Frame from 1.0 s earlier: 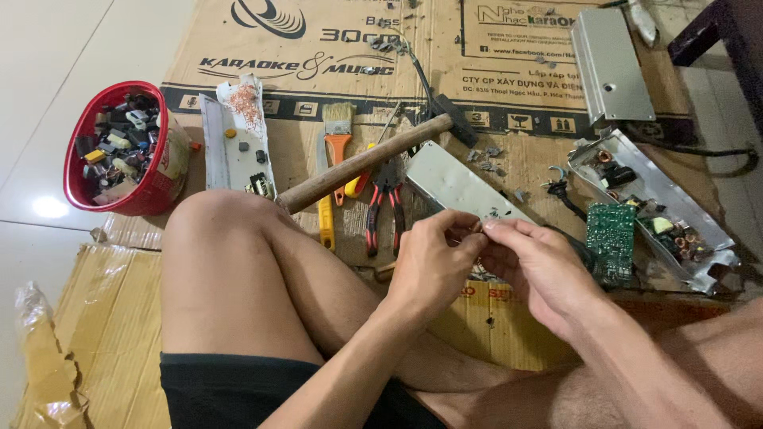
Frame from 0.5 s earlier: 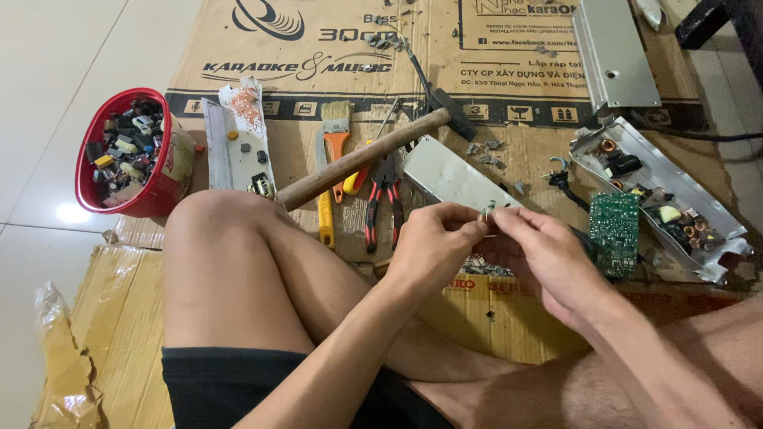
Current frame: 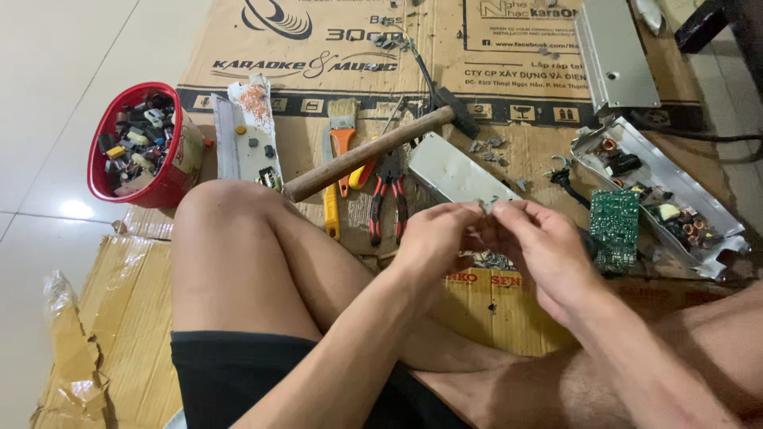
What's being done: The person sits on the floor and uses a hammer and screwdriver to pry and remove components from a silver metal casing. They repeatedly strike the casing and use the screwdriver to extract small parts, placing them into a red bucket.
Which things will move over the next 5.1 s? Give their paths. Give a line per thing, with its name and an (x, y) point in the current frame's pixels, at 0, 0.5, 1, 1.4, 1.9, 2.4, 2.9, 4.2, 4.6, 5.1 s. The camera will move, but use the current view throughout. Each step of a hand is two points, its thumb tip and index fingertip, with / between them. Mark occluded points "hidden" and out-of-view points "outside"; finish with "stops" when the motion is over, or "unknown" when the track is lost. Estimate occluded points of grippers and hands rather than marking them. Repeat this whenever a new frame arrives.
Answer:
small wire-wound coil component: (486, 209) (469, 216) (466, 219) (469, 215) (468, 214) (462, 223) (479, 232) (473, 224) (476, 238) (473, 242)
left hand: (482, 214)/(483, 213) (470, 217)/(469, 217) (466, 221)/(468, 226) (465, 217)/(470, 228) (467, 219)/(467, 219) (455, 218)/(458, 208) (469, 234)/(462, 232) (466, 231)/(464, 224) (467, 244)/(472, 237) (463, 241)/(465, 236)
right hand: (493, 208)/(486, 210) (464, 217)/(464, 216) (462, 222)/(460, 220) (490, 212)/(484, 210) (475, 223)/(476, 214) (477, 228)/(479, 236) (488, 229)/(485, 232) (475, 233)/(465, 240) (493, 242)/(484, 255) (495, 220)/(507, 242)

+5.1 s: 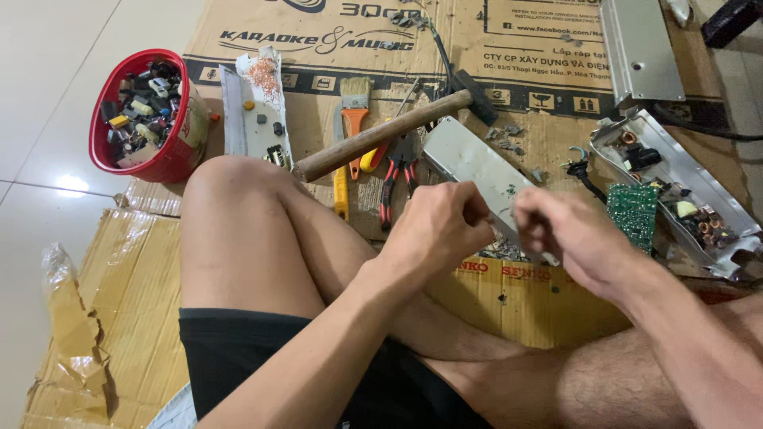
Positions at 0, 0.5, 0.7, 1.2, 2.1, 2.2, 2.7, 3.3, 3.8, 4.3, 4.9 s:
small wire-wound coil component: (492, 229) (518, 206) (472, 217) (489, 220) (476, 219) (479, 220) (464, 212) (461, 203) (490, 194) (495, 226) (475, 164)
left hand: (483, 227)/(484, 222) (506, 213)/(515, 209) (464, 219)/(461, 218) (485, 227)/(481, 223) (468, 220)/(467, 222) (467, 222)/(470, 222) (460, 214)/(460, 210) (453, 209)/(450, 208) (490, 201)/(485, 198) (483, 218)/(481, 215) (469, 169)/(464, 172)
right hand: (514, 208)/(525, 231) (518, 221)/(512, 243) (530, 222)/(542, 232) (502, 230)/(488, 215) (496, 221)/(488, 193) (490, 233)/(478, 235) (532, 205)/(526, 221) (599, 190)/(631, 144) (517, 203)/(501, 216) (529, 198)/(525, 215) (557, 215)/(557, 244)

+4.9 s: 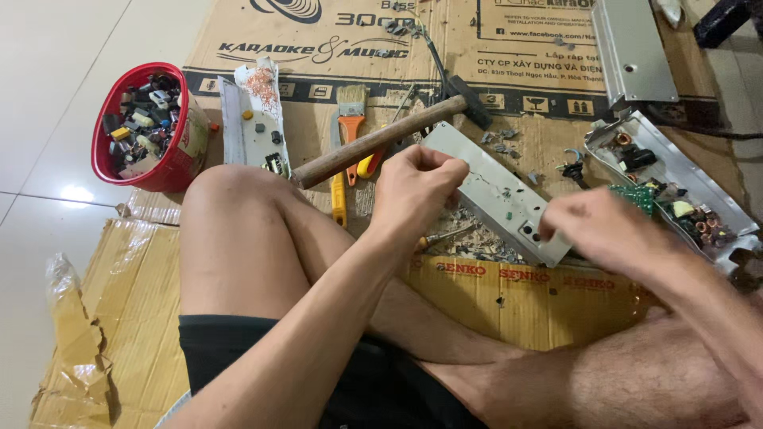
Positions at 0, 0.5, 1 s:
small wire-wound coil component: (466, 168) (505, 193) (489, 208)
left hand: (461, 173)/(456, 176) (502, 202)/(498, 192) (484, 208)/(491, 203)
right hand: (552, 216)/(553, 245) (513, 204)/(497, 216) (527, 196)/(543, 220)

